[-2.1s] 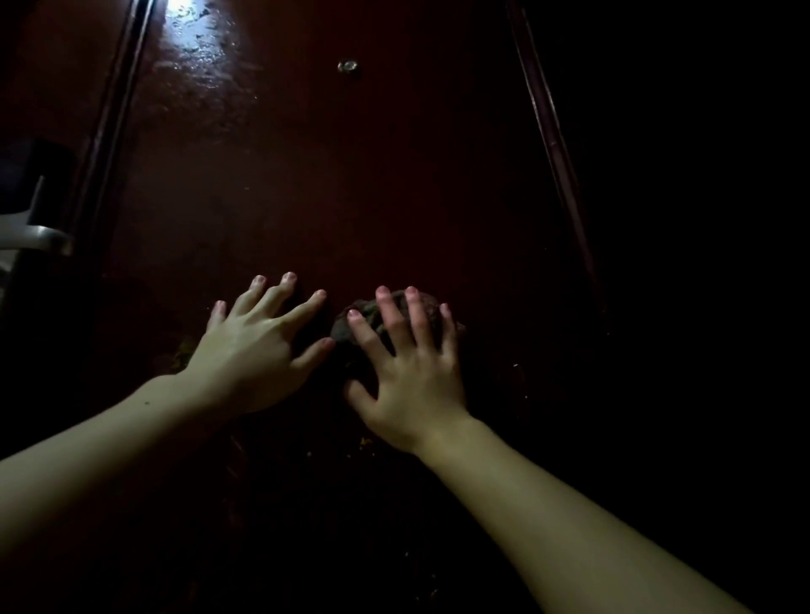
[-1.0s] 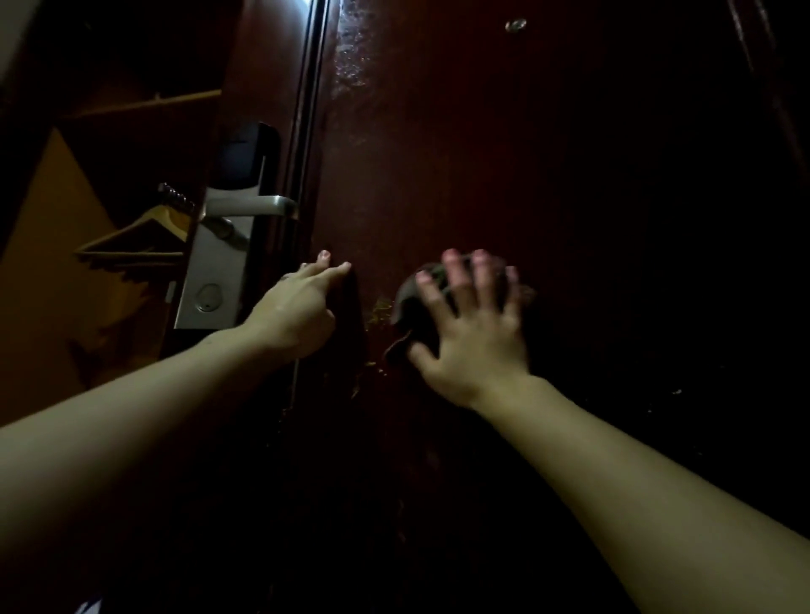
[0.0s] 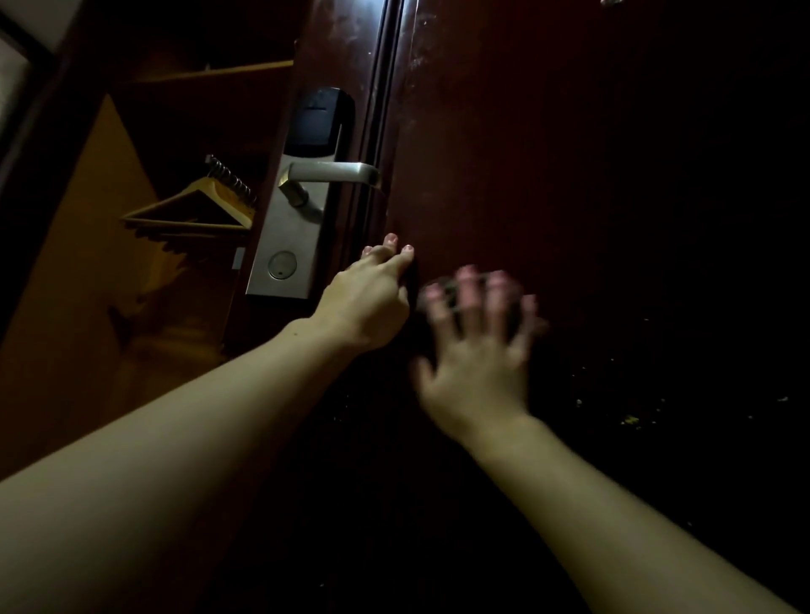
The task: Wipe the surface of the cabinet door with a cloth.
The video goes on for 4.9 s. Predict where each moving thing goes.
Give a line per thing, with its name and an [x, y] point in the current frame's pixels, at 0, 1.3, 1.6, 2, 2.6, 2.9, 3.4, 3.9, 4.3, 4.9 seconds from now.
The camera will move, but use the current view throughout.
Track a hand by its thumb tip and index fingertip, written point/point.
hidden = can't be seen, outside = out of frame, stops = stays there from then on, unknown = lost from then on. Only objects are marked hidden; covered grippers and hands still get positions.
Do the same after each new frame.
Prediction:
dark gray-green cloth: [481, 308] [570, 371] [758, 338] [669, 354] [775, 324] outside outside outside [758, 439] [799, 454]
left hand: [399, 282]/[411, 238] [527, 320]/[512, 257] [564, 317]/[544, 257] [571, 315]/[550, 257] [693, 360]/[682, 300] [708, 360]/[682, 296] [713, 354]/[683, 288] [707, 360]/[699, 287] [726, 363]/[712, 285] [725, 358]/[713, 283]
right hand: [416, 360]/[437, 297] [497, 441]/[509, 363] [676, 365]/[720, 300] [616, 406]/[634, 327] [706, 372]/[714, 293] outside outside outside [717, 510]/[700, 417] [717, 505]/[742, 416]

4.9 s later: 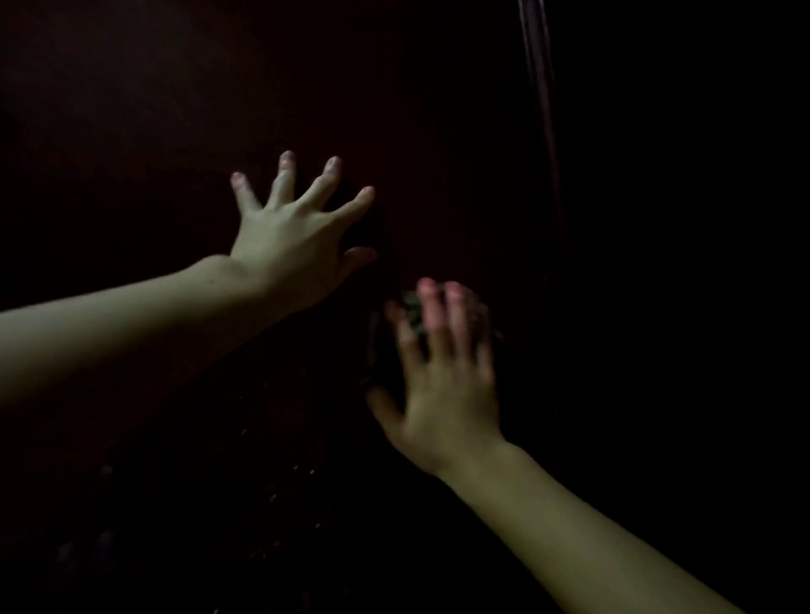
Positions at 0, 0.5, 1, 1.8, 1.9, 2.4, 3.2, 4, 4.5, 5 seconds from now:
dark gray-green cloth: [433, 328] [377, 324] [238, 332] [24, 610] [112, 542] [211, 510] [184, 479] [493, 442] [442, 412] [451, 394]
left hand: [375, 251]/[371, 179] [137, 318]/[102, 226] [30, 334]/[81, 262] outside/[40, 314] [3, 389]/[43, 314] [40, 404]/[35, 312] [84, 439]/[39, 317] [244, 513]/[291, 333] [288, 505]/[314, 340] [303, 506]/[342, 339]
right hand: [373, 387]/[397, 304] [305, 377]/[353, 298] [155, 388]/[207, 303] outside outside/[34, 537] [152, 591]/[160, 485] [87, 592]/[97, 481] [434, 487]/[470, 408] [395, 469]/[418, 386] [407, 446]/[428, 369]

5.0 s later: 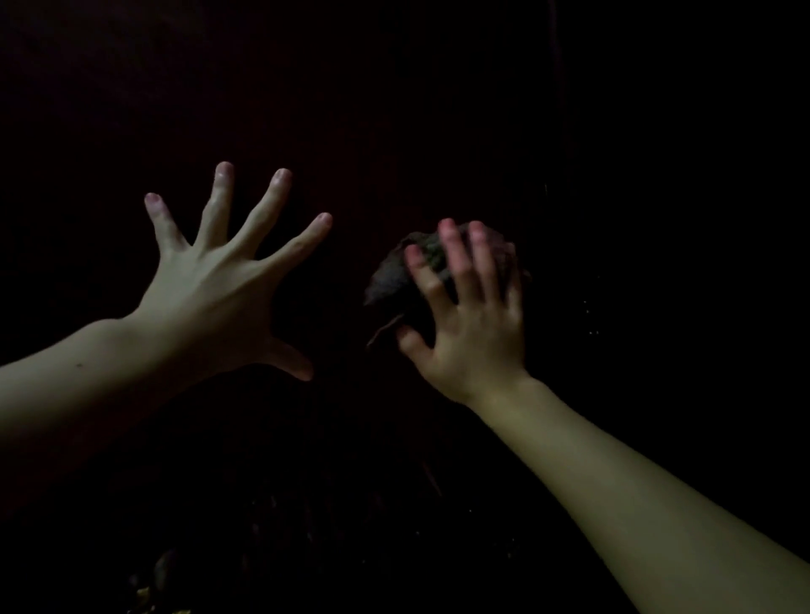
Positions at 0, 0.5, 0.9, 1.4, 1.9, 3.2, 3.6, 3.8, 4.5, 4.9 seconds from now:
dark gray-green cloth: [443, 268] [421, 318] [504, 308] [456, 352] [268, 430] outside outside outside [181, 595] [280, 557]
left hand: [309, 376]/[326, 218] [316, 376]/[328, 213] [318, 377]/[326, 209] [167, 451]/[124, 288] [66, 455]/[70, 340] outside outside outside [39, 538]/outside [87, 548]/[49, 443]
right hand: [404, 322]/[419, 245] [364, 377]/[379, 292] [441, 341]/[489, 294] [397, 385]/[448, 324] [207, 485]/[243, 399] outside outside outside outside/[135, 569] [244, 603]/[224, 542]

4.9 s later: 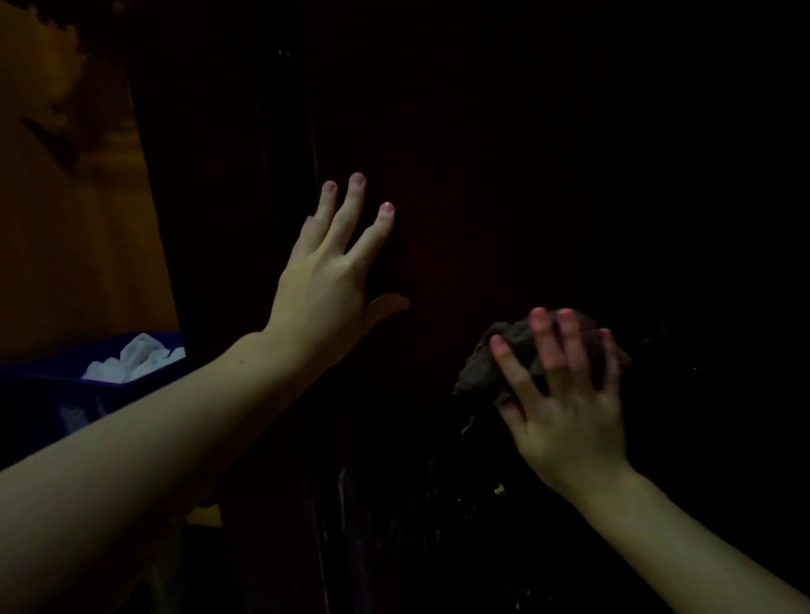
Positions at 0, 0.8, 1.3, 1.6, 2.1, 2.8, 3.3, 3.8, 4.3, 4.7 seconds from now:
dark gray-green cloth: [544, 356] [523, 336] [660, 339] [757, 324] outside outside outside outside [637, 399] [799, 383]
left hand: [400, 300]/[384, 206] [501, 271]/[539, 194] [607, 250]/[628, 180] [632, 242]/[677, 171] [733, 222]/[774, 154] [794, 216]/outside outside [649, 148]/[723, 79] [623, 212]/[617, 163] [677, 253]/[700, 179]
right hand: [499, 390]/[498, 329] [467, 380]/[472, 310] [584, 369]/[611, 298] [674, 364]/[713, 289] [760, 314]/outside outside outside [735, 278]/[788, 214] [602, 421]/[582, 371] [778, 405]/[759, 345]

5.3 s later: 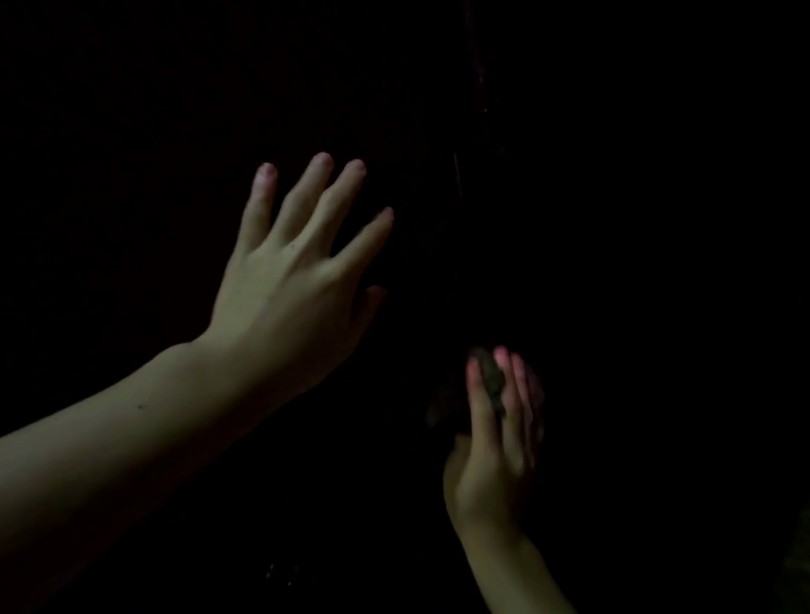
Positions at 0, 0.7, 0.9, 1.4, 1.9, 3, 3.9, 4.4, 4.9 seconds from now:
dark gray-green cloth: [490, 391] [487, 465] [438, 464] [449, 514] [446, 514] outside [182, 589] [76, 610] outside
left hand: [369, 287]/[377, 203] [374, 363]/[379, 280] [366, 370]/[370, 296] [346, 401]/[353, 325] [317, 444]/[327, 365] [195, 531]/[221, 461] outside outside outside
right hand: [484, 410]/[477, 357] [448, 483]/[474, 434] [401, 470]/[428, 424] [410, 517]/[445, 477] [408, 523]/[441, 479] outside/[178, 591] outside/[135, 558] outside/[3, 589] outside

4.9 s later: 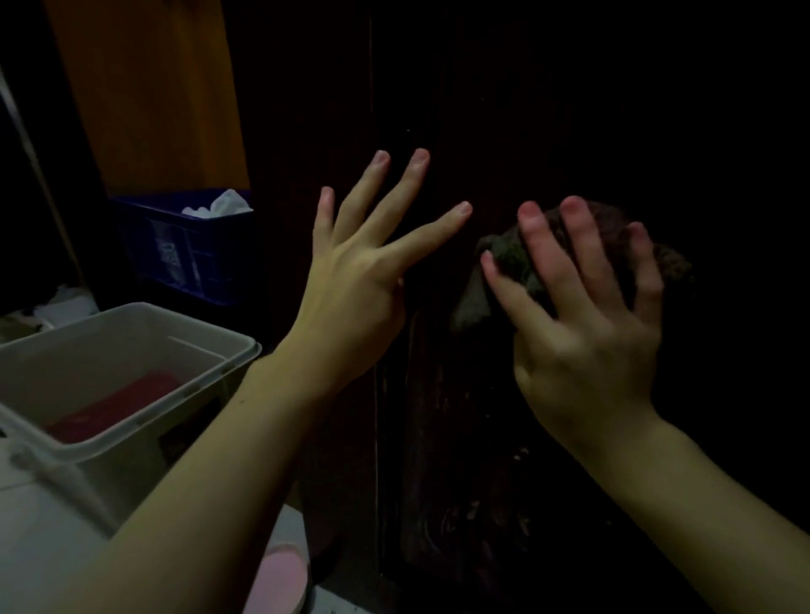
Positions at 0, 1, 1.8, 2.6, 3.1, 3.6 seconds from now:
dark gray-green cloth: [570, 263] [457, 378] [492, 459] [540, 447] [587, 419] [610, 400]
left hand: [403, 257]/[460, 197] [338, 300]/[376, 238] [405, 346]/[376, 281] [455, 370]/[407, 289] [476, 376]/[418, 289] [511, 393]/[477, 300]
right hand: [527, 281]/[503, 249] [431, 400]/[404, 372] [493, 514]/[445, 474] [533, 497]/[490, 451] [567, 466]/[528, 421] [602, 451]/[563, 409]

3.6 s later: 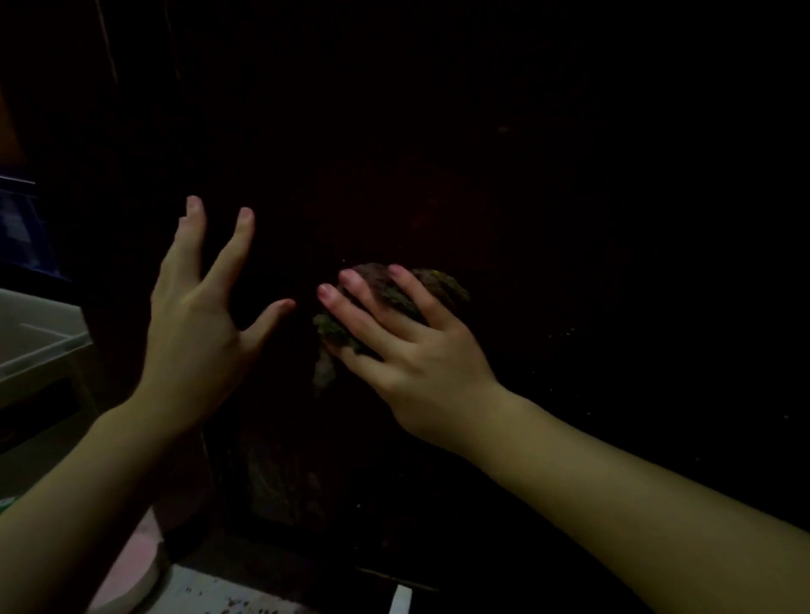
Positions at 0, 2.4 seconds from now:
dark gray-green cloth: [386, 308] [768, 421]
left hand: [291, 304]/[248, 212] [559, 371]/[536, 244]
right hand: [374, 351]/[349, 321] [718, 431]/[716, 374]

